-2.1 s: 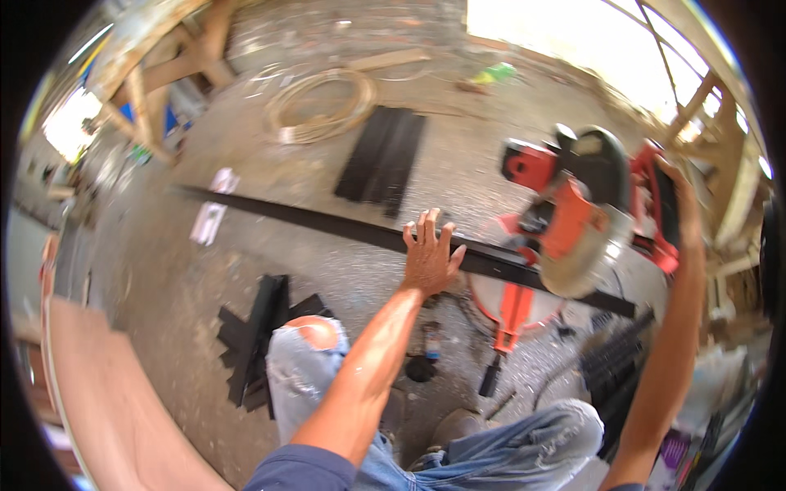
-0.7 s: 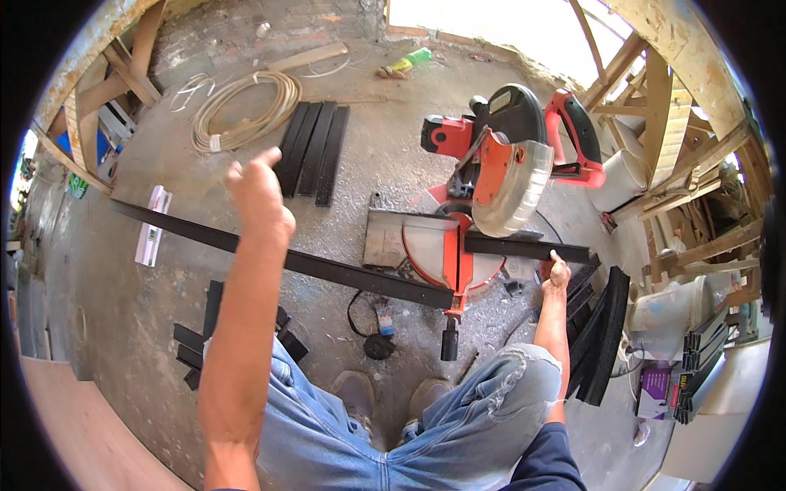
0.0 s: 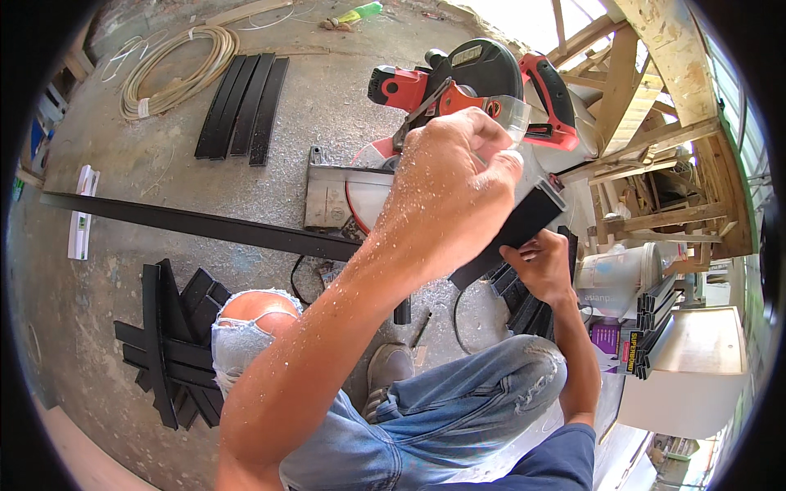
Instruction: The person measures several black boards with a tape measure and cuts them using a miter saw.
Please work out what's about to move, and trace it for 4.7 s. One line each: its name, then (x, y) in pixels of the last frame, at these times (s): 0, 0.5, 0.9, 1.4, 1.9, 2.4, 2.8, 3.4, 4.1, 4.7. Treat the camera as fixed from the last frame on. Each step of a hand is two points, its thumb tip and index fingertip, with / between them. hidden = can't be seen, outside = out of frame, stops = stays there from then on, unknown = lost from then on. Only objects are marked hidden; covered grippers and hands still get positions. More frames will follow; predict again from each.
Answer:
short black board: (510, 233) (501, 225) (500, 219) (512, 93) (256, 9) outside (442, 138) (237, 81) (269, 128) (276, 138)
black and yellow tape measure: (327, 310) (327, 310) (327, 310) (327, 310) (317, 310) (389, 313) (511, 231) (504, 226) (480, 237) (472, 235)
left hand: (513, 160)/(504, 153) (491, 129)/(486, 134) (492, 132)/(477, 128) (453, 192)/(439, 161) (287, 31)/(282, 43) (352, 72)/(348, 80) (503, 205)/(484, 198) (302, 72)/(298, 70) (182, 73)/(272, 70) (191, 79)/(308, 73)
right hand: (513, 248)/(520, 243) (500, 239)/(506, 231) (502, 234)/(507, 223) (547, 158)/(506, 155) (324, 319)/(315, 310) (387, 343)/(389, 295) (500, 224)/(502, 185) (499, 228)/(496, 203) (478, 220)/(465, 218) (471, 223)/(459, 219)

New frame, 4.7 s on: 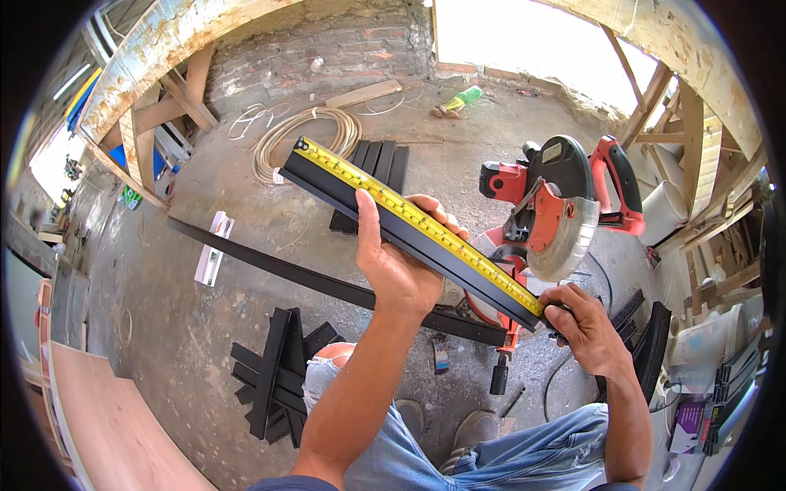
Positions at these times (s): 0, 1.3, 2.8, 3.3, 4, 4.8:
short black board: (411, 239) (388, 240) (385, 238) (384, 238) (405, 243) (427, 274)
black and yellow tape measure: (556, 319) (602, 301) (596, 303) (598, 303) (636, 302) (571, 396)
left hand: (352, 198)/(434, 203) (279, 182)/(321, 184) (279, 181)/(321, 186) (278, 182)/(321, 184) (307, 194)/(351, 192) (391, 253)/(393, 253)
right hand: (555, 310)/(548, 306) (579, 309)/(579, 280) (575, 313)/(577, 284) (575, 312)/(576, 282) (621, 305)/(617, 284) (537, 372)/(548, 363)

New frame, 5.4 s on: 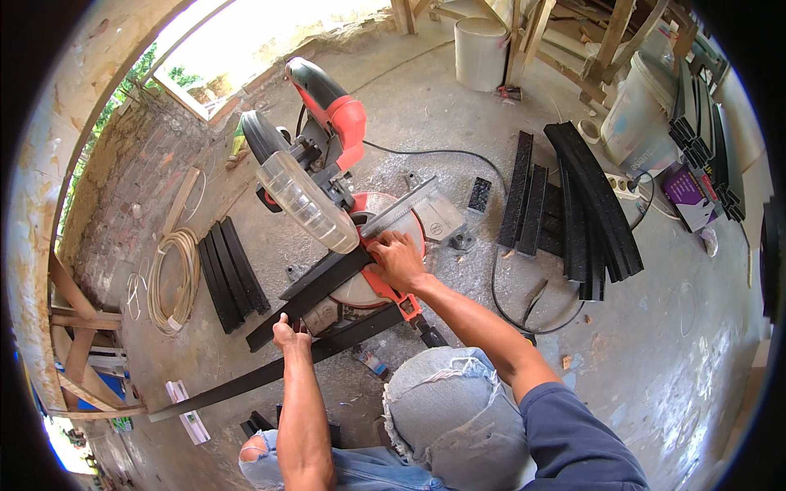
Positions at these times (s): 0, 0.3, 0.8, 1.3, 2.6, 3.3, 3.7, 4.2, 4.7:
red and black miter saw: (307, 182) (307, 182) (307, 182) (318, 177) hidden (330, 250) stops
left hand: (281, 313)/(284, 311) (283, 311)/(284, 315) (346, 288)/(339, 270) (351, 283)/(345, 269) (357, 275)/(354, 263) stops
right hand: (370, 269)/(372, 252) (371, 269)/(372, 251) (380, 247)/(382, 230) (308, 80)/(312, 51) unknown

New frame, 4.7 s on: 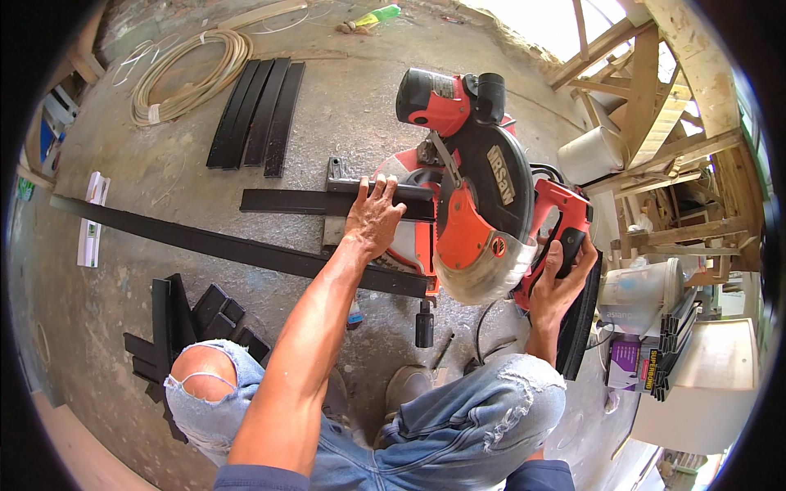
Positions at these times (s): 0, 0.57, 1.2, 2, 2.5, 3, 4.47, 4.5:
red and black miter saw: (476, 204) (476, 202) (477, 180) (477, 182) stops
right hand: (560, 242)/(584, 228) (580, 208)/(557, 212) (599, 157)/(564, 183) (597, 162)/(560, 188) (599, 167)/(561, 193) (599, 170)/(560, 196) (601, 183)/(557, 205) (601, 183)/(557, 205)

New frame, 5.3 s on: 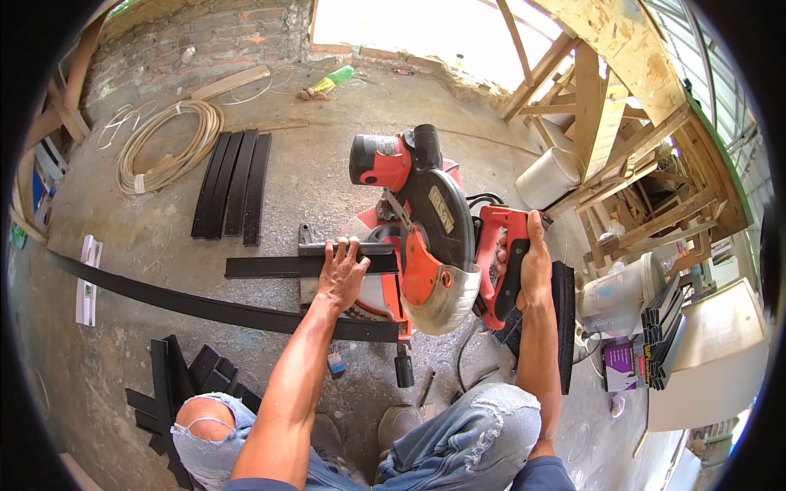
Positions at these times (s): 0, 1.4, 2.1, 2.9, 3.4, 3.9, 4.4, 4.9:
right hand: (540, 212)/(502, 241) (537, 222)/(497, 248) (535, 225)/(495, 250) (533, 230)/(493, 253) (532, 234)/(494, 255) (530, 243)/(490, 263) (526, 251)/(487, 268) (520, 266)/(481, 281)

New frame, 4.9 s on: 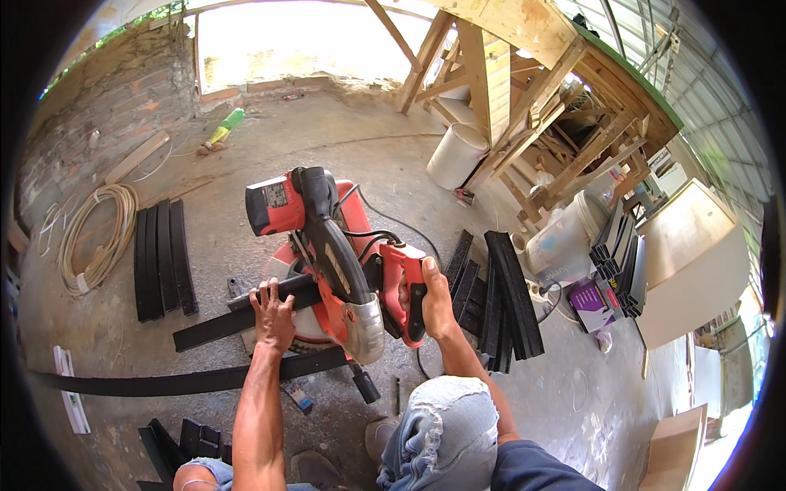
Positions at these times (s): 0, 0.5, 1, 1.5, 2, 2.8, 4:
short black board: (247, 318) (248, 317) (250, 316) (251, 318) (246, 316) (245, 318) (211, 315)
red and black miter saw: (334, 268) (336, 267) (339, 255) (338, 267) (336, 254) (335, 262) (330, 220)
left hand: (292, 316)/(291, 298) (289, 316)/(289, 298) (294, 316)/(291, 299) (293, 313)/(293, 299) (292, 315)/(289, 298) (291, 315)/(288, 297) (163, 295)/(168, 295)
right hand: (434, 257)/(403, 282) (433, 267)/(402, 289) (423, 184)/(402, 229) (436, 266)/(405, 288) (422, 188)/(398, 230) (419, 211)/(392, 240) (460, 301)/(450, 298)

